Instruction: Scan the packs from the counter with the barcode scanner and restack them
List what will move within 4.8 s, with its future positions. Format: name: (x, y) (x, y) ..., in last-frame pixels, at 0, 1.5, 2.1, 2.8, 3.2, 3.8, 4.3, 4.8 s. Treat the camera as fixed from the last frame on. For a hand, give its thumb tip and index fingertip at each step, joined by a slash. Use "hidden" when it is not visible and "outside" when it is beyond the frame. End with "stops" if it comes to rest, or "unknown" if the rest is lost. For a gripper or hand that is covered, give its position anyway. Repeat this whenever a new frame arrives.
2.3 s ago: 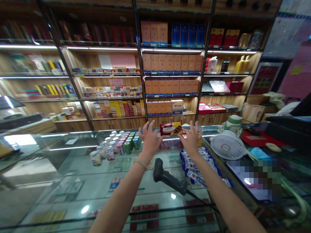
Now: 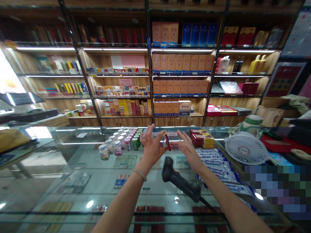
black handheld barcode scanner: (179, 181) (179, 181) (179, 181) (179, 181) (174, 176) (186, 170) (177, 170) (174, 170)
left hand: (167, 143)/(165, 132) (171, 153)/(167, 131) (167, 148)/(163, 134) (165, 148)/(163, 134) (163, 148)/(162, 134) (162, 147)/(160, 134) unknown
right hand: (178, 144)/(170, 144) (182, 139)/(181, 142) (176, 140)/(178, 138) (170, 182)/(175, 166) (174, 183)/(173, 173) (186, 179)/(187, 175) (178, 176)/(179, 168) (174, 174)/(176, 167)

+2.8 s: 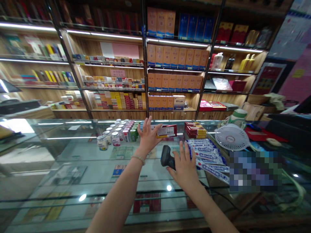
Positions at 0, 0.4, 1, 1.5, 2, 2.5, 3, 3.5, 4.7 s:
black handheld barcode scanner: (171, 162) (171, 162) (182, 156) (173, 157) (170, 157) (171, 160) (176, 165) stops
right hand: (168, 167)/(172, 153) (171, 167)/(170, 159) (182, 163)/(183, 160) (175, 161)/(176, 155) (171, 160)/(172, 155) (166, 167)/(170, 155) (172, 136)/(173, 129) (170, 135)/(170, 132) (167, 136)/(168, 134)

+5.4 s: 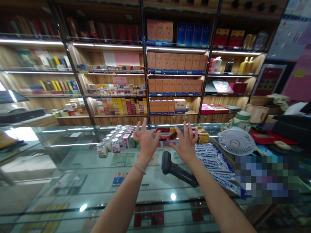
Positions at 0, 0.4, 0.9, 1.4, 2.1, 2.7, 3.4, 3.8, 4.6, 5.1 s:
red and gold flat pack: (166, 134) (168, 134) (169, 134) (160, 135) (113, 155) (100, 169) (102, 171) (102, 170) (103, 164) (103, 164)
left hand: (157, 131)/(158, 133) (158, 131)/(158, 132) (160, 140)/(160, 126) (149, 142)/(150, 126) (99, 166)/(101, 147) (87, 181)/(91, 162) (91, 180)/(95, 165) (91, 180)/(94, 161) (113, 154)/(114, 140) (149, 144)/(147, 134)
right hand: (172, 141)/(176, 128) (178, 140)/(179, 129) (179, 140)/(180, 129) (170, 142)/(173, 129) (123, 164)/(130, 147) (107, 177)/(116, 160) (108, 177)/(115, 165) (108, 176)/(115, 160) (134, 156)/(135, 143) (171, 146)/(170, 137)

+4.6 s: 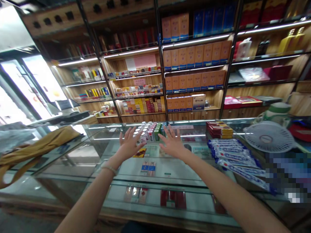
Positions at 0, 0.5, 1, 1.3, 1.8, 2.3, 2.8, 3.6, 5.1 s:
red and gold flat pack: (219, 126) (219, 126) (219, 126) (219, 126) (219, 126) (219, 126) (221, 121) (212, 113) (192, 125)
left hand: (143, 142)/(143, 132) (171, 136)/(168, 127) (191, 130)/(187, 122) (200, 128)/(194, 119) (213, 126)/(205, 118) (218, 128)/(209, 122) (219, 127)/(210, 125) (206, 119)/(199, 117) (188, 133)/(185, 119)
right hand: (159, 144)/(159, 135) (191, 138)/(190, 130) (217, 130)/(216, 122) (227, 127)/(228, 119) (226, 128)/(229, 120) (227, 127)/(230, 121) (226, 126)/(230, 124) (221, 117)/(222, 116) (198, 127)/(199, 131)

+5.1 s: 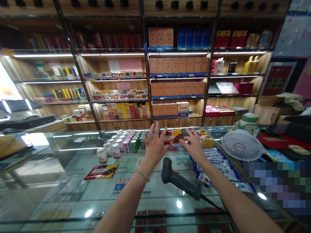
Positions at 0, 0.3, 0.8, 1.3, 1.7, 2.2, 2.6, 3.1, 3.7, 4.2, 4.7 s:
red and gold flat pack: (173, 137) (170, 138) (168, 141) (173, 146) (174, 140) (173, 141) (170, 141) stops
black handheld barcode scanner: (179, 181) (179, 181) (179, 181) (179, 181) (179, 181) (179, 181) (179, 181) (179, 181) (175, 172) (187, 166) (180, 166)
left hand: (169, 145)/(166, 129) (168, 145)/(165, 132) (168, 145)/(165, 132) (175, 152)/(172, 137) (171, 150)/(156, 125) (167, 150)/(167, 135) (165, 149)/(163, 135) (164, 148)/(163, 135) stops
right hand: (179, 139)/(180, 142) (176, 141)/(176, 143) (183, 139)/(176, 138) (177, 150)/(176, 136) (180, 147)/(182, 135) (181, 147)/(182, 136) (178, 147)/(177, 132) (169, 184)/(176, 163) (175, 178)/(176, 170) (185, 176)/(188, 171) (183, 175)/(183, 167)

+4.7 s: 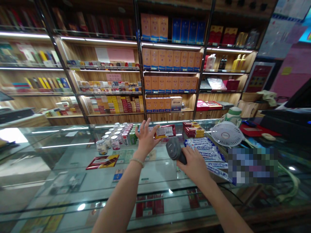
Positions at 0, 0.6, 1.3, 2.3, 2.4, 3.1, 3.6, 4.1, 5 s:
red and gold flat pack: (165, 131) (165, 132) (165, 131) (165, 135) (165, 136) (172, 135) (169, 135) (169, 133) (166, 131)
black handheld barcode scanner: (177, 152) (173, 156) (177, 163) stops
left hand: (160, 139)/(159, 127) (160, 139)/(158, 127) (160, 139)/(158, 127) (162, 140)/(161, 128) (162, 141)/(161, 129) (168, 135)/(165, 132) (166, 134)/(163, 136) (160, 130)/(159, 130) (157, 137)/(157, 124)
right hand: (180, 159)/(180, 153) (175, 161)/(177, 155) (171, 153)/(173, 145) (169, 141)/(171, 132) (169, 143)/(170, 129) (171, 140)/(174, 129) (170, 141)/(173, 129) (175, 139)/(179, 130) (174, 138)/(177, 127)

